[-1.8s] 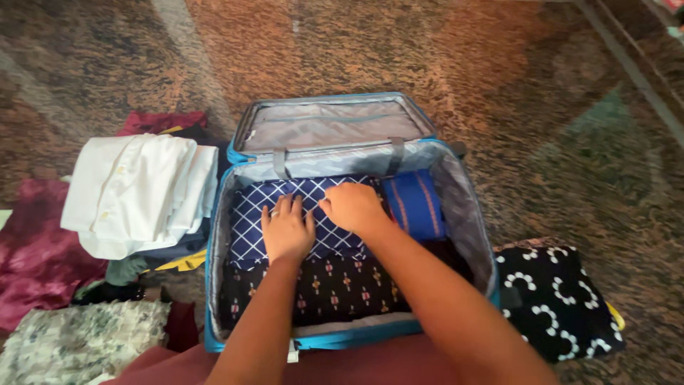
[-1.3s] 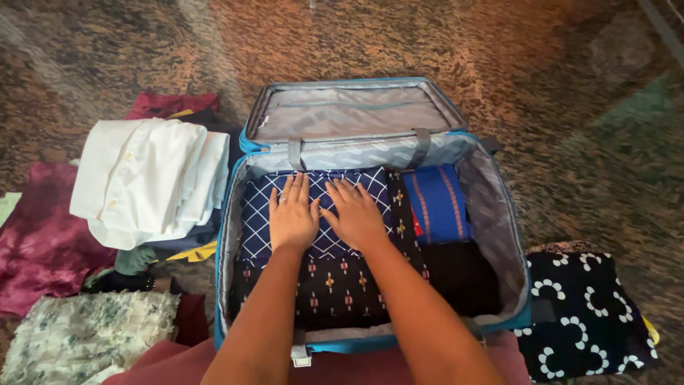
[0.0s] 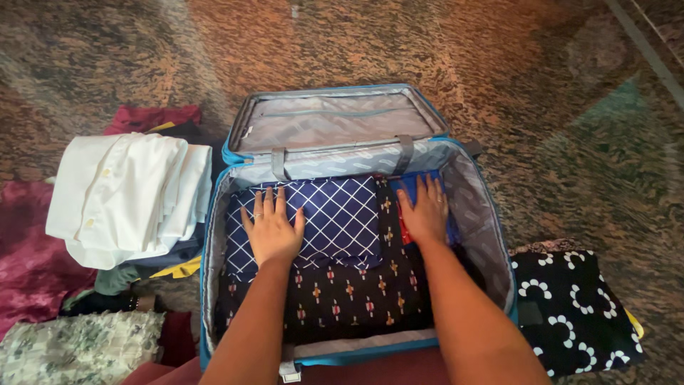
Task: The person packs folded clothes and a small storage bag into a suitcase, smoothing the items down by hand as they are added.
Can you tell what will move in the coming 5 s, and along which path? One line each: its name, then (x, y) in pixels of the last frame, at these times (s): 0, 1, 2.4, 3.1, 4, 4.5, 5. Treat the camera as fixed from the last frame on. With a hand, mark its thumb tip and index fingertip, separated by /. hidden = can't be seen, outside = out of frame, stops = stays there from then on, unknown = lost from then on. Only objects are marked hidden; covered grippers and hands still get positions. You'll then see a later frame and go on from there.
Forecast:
folded black garment with white flower print: (572, 312) (572, 312) (572, 312) (572, 312) (572, 312) (584, 307) (595, 306)
left hand: (299, 209)/(278, 187) (419, 219)/(417, 179) (563, 261)/(561, 224) (555, 324)/(545, 258) (538, 318)/(537, 254) (570, 351)/(569, 279) (561, 296)/(555, 286)
right hand: (401, 193)/(422, 176) (439, 195)/(442, 180) (577, 261)/(615, 247) (563, 282)/(591, 275) (554, 311)/(541, 322) (557, 299)/(555, 304) (605, 290)/(584, 280)

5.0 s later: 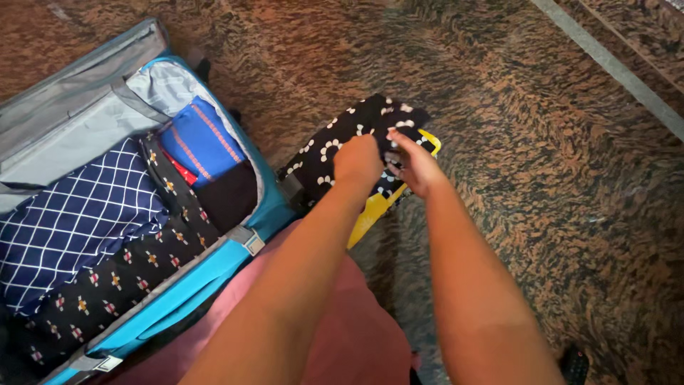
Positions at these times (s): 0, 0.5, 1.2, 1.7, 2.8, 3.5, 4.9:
folded black garment with white flower print: (355, 152) (354, 155) (351, 161) (357, 160) (318, 112) (135, 190) (91, 276)
left hand: (373, 158)/(369, 151) (377, 156)/(371, 141) (340, 154)/(317, 130) (345, 160)/(326, 141) (290, 84)/(320, 90) (120, 151)/(133, 134) (96, 287)/(109, 255)
right hand: (399, 133)/(390, 133) (431, 140)/(410, 149) (386, 145)/(399, 141) (362, 182)/(374, 166) (358, 59)/(341, 65) (218, 112)/(214, 114) (211, 207)/(223, 149)

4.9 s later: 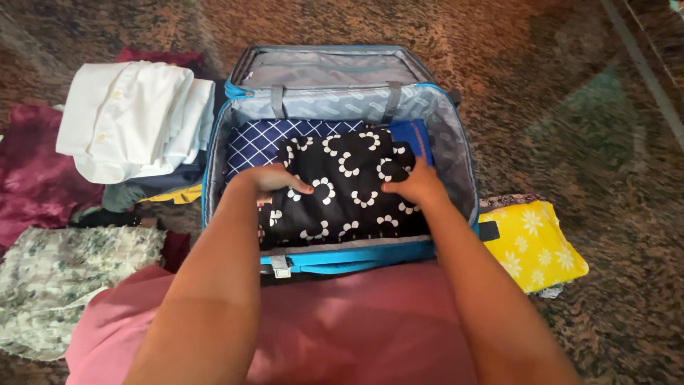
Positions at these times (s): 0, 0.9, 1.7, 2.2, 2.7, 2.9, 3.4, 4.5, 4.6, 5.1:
folded black garment with white flower print: (344, 187) (317, 196) (306, 200) (302, 198) (302, 201) (311, 196) (300, 208) stops
left hand: (308, 195)/(307, 178) (258, 214)/(251, 188) (279, 165)/(252, 155) (256, 167)/(234, 153) (269, 183)/(262, 188) (274, 215)/(271, 221) (256, 254)/(253, 241) (277, 245)/(285, 170) (277, 248)/(283, 171) (278, 250)/(268, 174)
right hand: (387, 190)/(420, 155) (374, 242)/(383, 197) (304, 213)/(313, 175) (305, 215)/(310, 182) (289, 241)/(280, 252) (293, 240)/(284, 251) (332, 250)/(338, 251) (337, 234)/(307, 180) (340, 249)/(315, 181) (370, 243)/(345, 180)

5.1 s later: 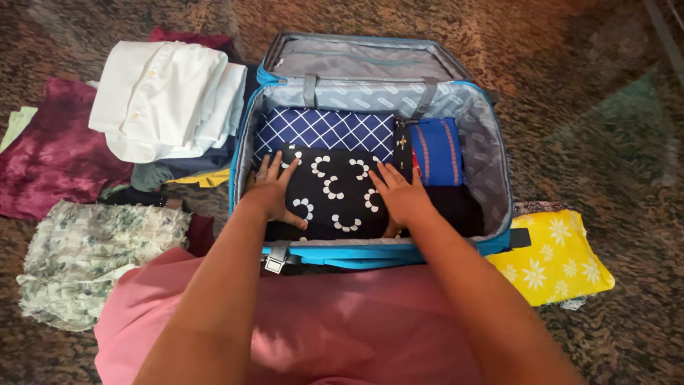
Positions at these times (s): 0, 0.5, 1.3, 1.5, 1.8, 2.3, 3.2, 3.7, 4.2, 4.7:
left hand: (301, 235)/(294, 158) (328, 200)/(310, 141) (333, 190)/(313, 145) (336, 188)/(312, 143) (341, 188)/(304, 139) (340, 188)/(302, 140) unknown
right hand: (391, 233)/(370, 169) (332, 193)/(327, 142) (345, 158)/(331, 167) (354, 155)/(335, 165) (376, 151)/(358, 148) (402, 130)/(380, 122) (411, 142)/(377, 141) (422, 138)/(381, 100) (404, 153)/(355, 134) (419, 141)/(375, 128)

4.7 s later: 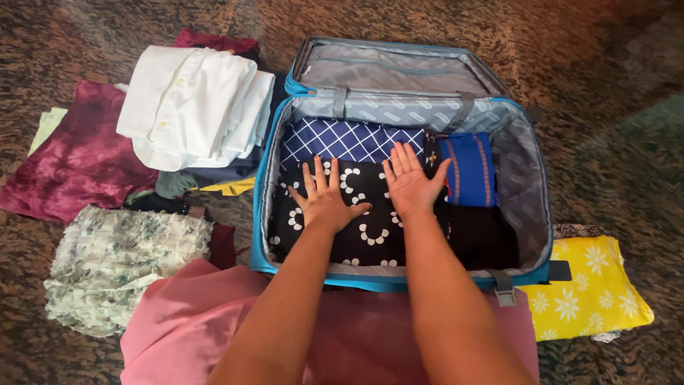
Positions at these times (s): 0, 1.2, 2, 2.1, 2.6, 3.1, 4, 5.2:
left hand: (370, 212)/(333, 157) (282, 157)/(339, 145) (360, 165)/(340, 127) (360, 165)/(333, 129) (359, 169)/(322, 135) (358, 175)/(323, 135) (304, 225)/(327, 186) (273, 235)/(307, 190)
right hand: (452, 159)/(404, 143) (417, 156)/(358, 149) (374, 159)/(378, 135) (375, 162)/(386, 138) (362, 165)/(390, 143) (362, 171)/(386, 150) (406, 258)/(381, 198) (410, 262)/(386, 202)

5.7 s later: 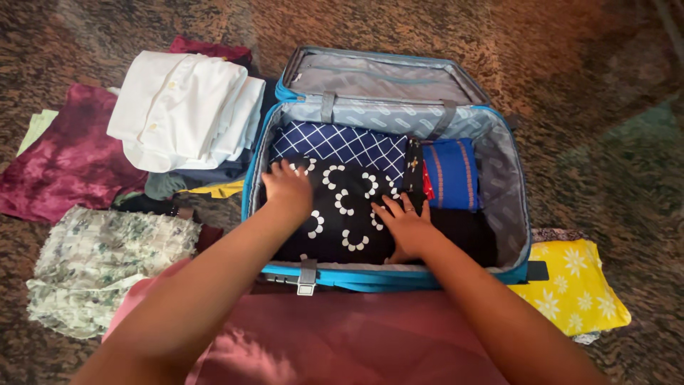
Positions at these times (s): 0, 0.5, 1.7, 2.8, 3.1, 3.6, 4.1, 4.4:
left hand: (303, 198)/(298, 166) (414, 170)/(406, 139) (431, 172)/(413, 138) (429, 271)/(445, 206) (429, 271)/(446, 207) (441, 265)/(450, 210) (438, 242)/(440, 191) (464, 203)/(467, 168)
right hand: (390, 269)/(373, 205) (424, 175)/(424, 162) (429, 165)/(449, 147) (457, 240)/(459, 238) (458, 262)/(462, 261) (458, 227)/(460, 229) (433, 234)/(439, 212) (484, 194)/(495, 164)

